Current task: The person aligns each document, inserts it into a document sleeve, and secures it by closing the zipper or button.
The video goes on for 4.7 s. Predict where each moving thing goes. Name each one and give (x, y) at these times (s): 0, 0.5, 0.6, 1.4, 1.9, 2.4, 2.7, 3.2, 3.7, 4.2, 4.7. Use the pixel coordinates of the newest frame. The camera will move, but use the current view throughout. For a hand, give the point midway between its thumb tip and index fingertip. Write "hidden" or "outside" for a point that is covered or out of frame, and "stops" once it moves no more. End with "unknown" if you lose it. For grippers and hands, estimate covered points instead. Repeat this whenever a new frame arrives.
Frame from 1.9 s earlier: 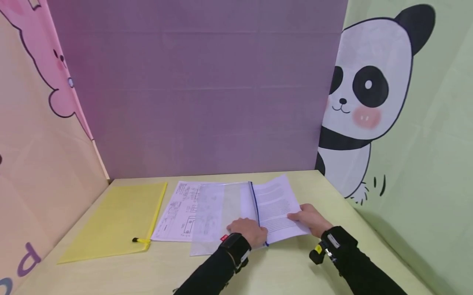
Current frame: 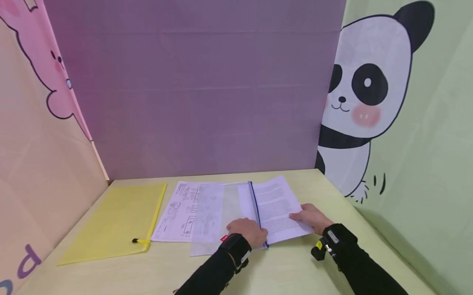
white printed text document: (272, 211) (265, 211) (265, 211) (266, 212) (260, 212) (255, 212) (253, 213) (252, 213) (249, 213) (243, 213) (240, 213)
right hand: (292, 215) (285, 216) (285, 216) (295, 221) (289, 220) (284, 221) (281, 222) (284, 222) (281, 222) (274, 224) (272, 225)

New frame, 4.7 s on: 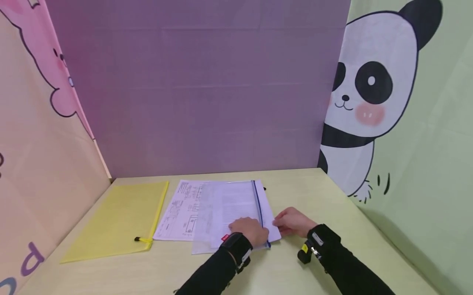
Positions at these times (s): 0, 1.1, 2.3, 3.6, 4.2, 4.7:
white printed text document: (242, 212) (235, 213) (230, 213) (229, 214) (237, 217) (247, 219)
clear document sleeve with blue zipper: (229, 215) (230, 214) (229, 214) (229, 215) (237, 217) (247, 219)
left hand: (259, 231) (260, 232) (260, 230) (259, 237) (256, 245) (250, 249)
right hand: (274, 224) (269, 224) (263, 223) (279, 212) (298, 206) (303, 211)

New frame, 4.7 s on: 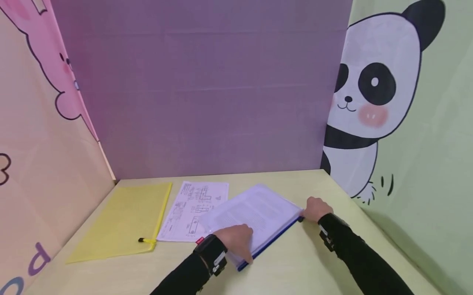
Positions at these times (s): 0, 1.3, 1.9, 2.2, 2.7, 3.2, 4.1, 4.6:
left hand: (253, 250) (246, 236) (239, 233) stops
right hand: (306, 212) (310, 214) (305, 214) (304, 214) (300, 215) (299, 217) (296, 218) (292, 220)

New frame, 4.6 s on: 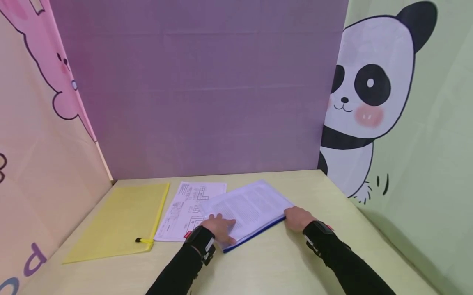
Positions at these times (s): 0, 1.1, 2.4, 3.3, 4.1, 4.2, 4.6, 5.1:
right hand: (289, 220) (286, 222) (283, 224) (279, 226) (276, 228) (276, 228) (274, 229) (271, 231)

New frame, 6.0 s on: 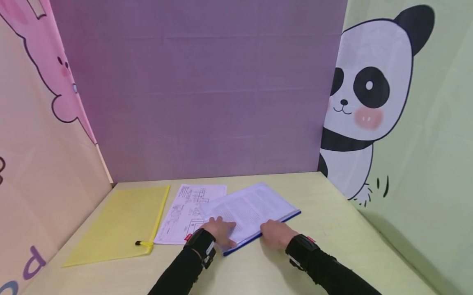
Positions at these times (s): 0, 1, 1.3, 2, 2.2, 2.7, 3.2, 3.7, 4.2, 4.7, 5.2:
white printed text document: (248, 214) (248, 214) (248, 214) (248, 214) (245, 214) (236, 215) stops
clear document sleeve with blue zipper: (247, 215) (247, 214) (247, 214) (247, 215) (244, 215) (235, 215) stops
right hand: (266, 237) (259, 241) (259, 241) (258, 242) (260, 240) (269, 230) (270, 222) (269, 221) (270, 225) (270, 230) (271, 232)

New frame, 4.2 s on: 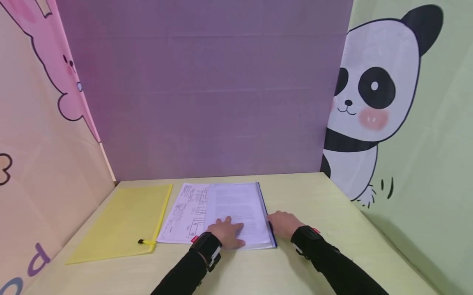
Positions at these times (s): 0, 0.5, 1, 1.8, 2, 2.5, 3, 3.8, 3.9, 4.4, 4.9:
right hand: (272, 226) (273, 230) (273, 232) (275, 235) (275, 236) (276, 238) (277, 240) (280, 246) stops

